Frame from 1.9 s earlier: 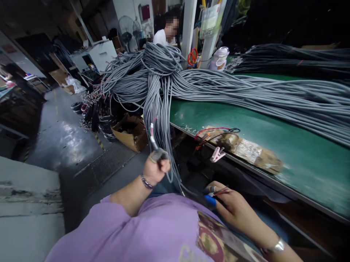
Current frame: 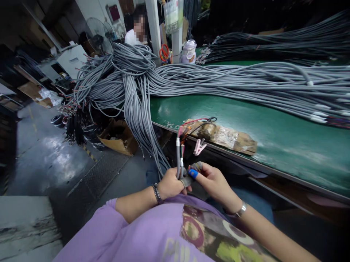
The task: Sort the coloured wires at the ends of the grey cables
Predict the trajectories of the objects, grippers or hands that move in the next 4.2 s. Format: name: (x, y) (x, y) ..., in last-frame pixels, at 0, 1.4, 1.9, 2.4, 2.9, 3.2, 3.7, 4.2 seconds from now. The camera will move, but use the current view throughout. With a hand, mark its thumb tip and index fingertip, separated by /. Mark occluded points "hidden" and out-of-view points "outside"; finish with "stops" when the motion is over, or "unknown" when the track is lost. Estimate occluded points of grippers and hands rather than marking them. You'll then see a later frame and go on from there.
grey cables with coloured wire ends: (180, 164) (176, 159) (179, 161) (176, 159) (180, 150) (185, 148) (187, 151) (181, 153)
left hand: (198, 179)/(190, 180) (193, 167)/(186, 177) (194, 172)/(187, 179) (193, 167)/(185, 177) (195, 161)/(189, 165) (198, 160)/(193, 164) (200, 162)/(195, 165) (198, 164)/(191, 170)
right hand: (189, 171)/(191, 174) (192, 161)/(195, 166) (190, 165)/(192, 169) (196, 160)/(200, 168) (204, 144)/(196, 152) (207, 139)/(196, 150) (206, 137)/(194, 145) (206, 140)/(195, 147)

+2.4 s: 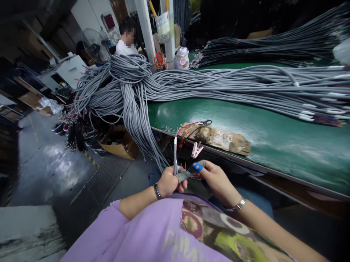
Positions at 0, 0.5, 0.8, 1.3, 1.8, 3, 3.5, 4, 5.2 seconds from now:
grey cables with coloured wire ends: (176, 163) (179, 154) (183, 152) (186, 154) (180, 157) (176, 159) (178, 159) (177, 161) (179, 163)
left hand: (191, 170)/(185, 179) (192, 165)/(188, 168) (195, 164)/(191, 167) (198, 165)/(194, 167) (195, 167)/(190, 172) (194, 164)/(190, 171) (196, 161)/(192, 170) (195, 164)/(191, 172) (196, 170)/(191, 176)
right hand: (194, 163)/(198, 170) (200, 147)/(194, 155) (203, 142)/(194, 153) (202, 141)/(192, 148) (202, 143)/(193, 150) (200, 144)/(193, 151) (201, 142)/(192, 149) (200, 144)/(192, 149) (190, 165)/(193, 169)

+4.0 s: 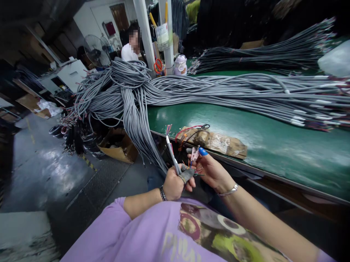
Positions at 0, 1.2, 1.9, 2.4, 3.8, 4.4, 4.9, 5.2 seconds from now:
left hand: (194, 168)/(190, 175) (195, 173)/(190, 179) (192, 163)/(189, 170) (194, 166)/(189, 172) (194, 167)/(189, 175) (197, 165)/(191, 172) (201, 179)/(194, 185) (199, 177)/(193, 184)
right hand: (198, 148)/(191, 153) (189, 169)/(192, 172) (199, 146)/(192, 154) (203, 145)/(194, 153) (197, 148)/(192, 153) (202, 144)/(193, 153) (192, 171)/(197, 173) (195, 167)/(194, 171)

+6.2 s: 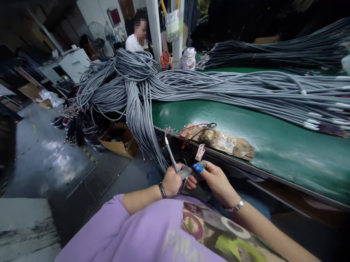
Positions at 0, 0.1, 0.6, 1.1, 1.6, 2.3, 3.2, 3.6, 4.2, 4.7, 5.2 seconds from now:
grey cables with coloured wire ends: (175, 164) (174, 165) (175, 164) (175, 165) (173, 164) (183, 154) (180, 159) stops
left hand: (192, 167)/(190, 174) (192, 167)/(190, 174) (194, 169)/(191, 176) (192, 168)/(190, 175) (189, 164)/(186, 171) (200, 165)/(196, 170) (200, 166)/(195, 172) (199, 163)/(194, 168) (199, 167)/(194, 173) (195, 161)/(191, 167) (198, 162)/(193, 168)
right hand: (194, 165)/(199, 172) (194, 164)/(197, 170) (190, 163)/(193, 170) (193, 166)/(196, 170) (198, 165)/(201, 169) (207, 144)/(196, 154) (203, 146)/(196, 152) (209, 145)/(200, 155) (210, 143)/(198, 152) (204, 145)/(198, 154) (205, 146)/(197, 152)

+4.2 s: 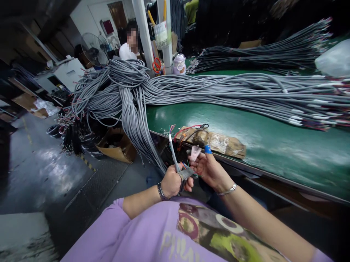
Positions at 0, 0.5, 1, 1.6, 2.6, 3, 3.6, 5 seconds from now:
grey cables with coloured wire ends: (176, 162) (173, 161) (175, 162) (179, 168) (176, 168) (171, 167) (171, 162) (176, 160)
left hand: (194, 168)/(191, 174) (190, 162)/(188, 169) (193, 164)/(189, 170) (199, 178)/(193, 184) (193, 181)/(193, 188) (187, 170)/(187, 177) (190, 166)/(191, 172) (191, 168)/(191, 177)
right hand: (204, 144)/(193, 153) (198, 147)/(192, 155) (199, 147)/(192, 153) (192, 170)/(197, 173) (189, 174)/(190, 176) (190, 169)/(193, 174) (201, 152)/(193, 160) (198, 148)/(193, 155)

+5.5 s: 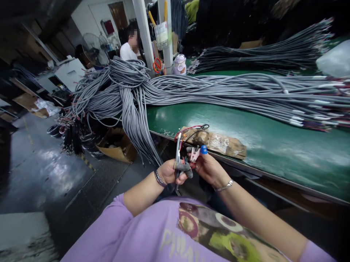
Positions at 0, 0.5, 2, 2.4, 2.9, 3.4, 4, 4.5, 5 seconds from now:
grey cables with coloured wire ends: (178, 158) (178, 158) (169, 168) (170, 166) (170, 163) (172, 166) (172, 161) (176, 161) (171, 163)
left hand: (189, 165)/(189, 173) (190, 167)/(192, 171) (185, 170)/(183, 177) (188, 171)/(185, 179) (187, 166)/(187, 173) (189, 169)/(186, 176) (189, 162)/(187, 170) (194, 165)/(191, 172) (189, 164)/(188, 171)
right hand: (200, 145)/(190, 153) (202, 144)/(193, 153) (187, 170)/(191, 175) (185, 168)/(189, 172) (205, 151)/(199, 159) (189, 168)/(193, 171) (201, 148)/(193, 156) (200, 145)/(192, 153) (197, 147)/(191, 154)

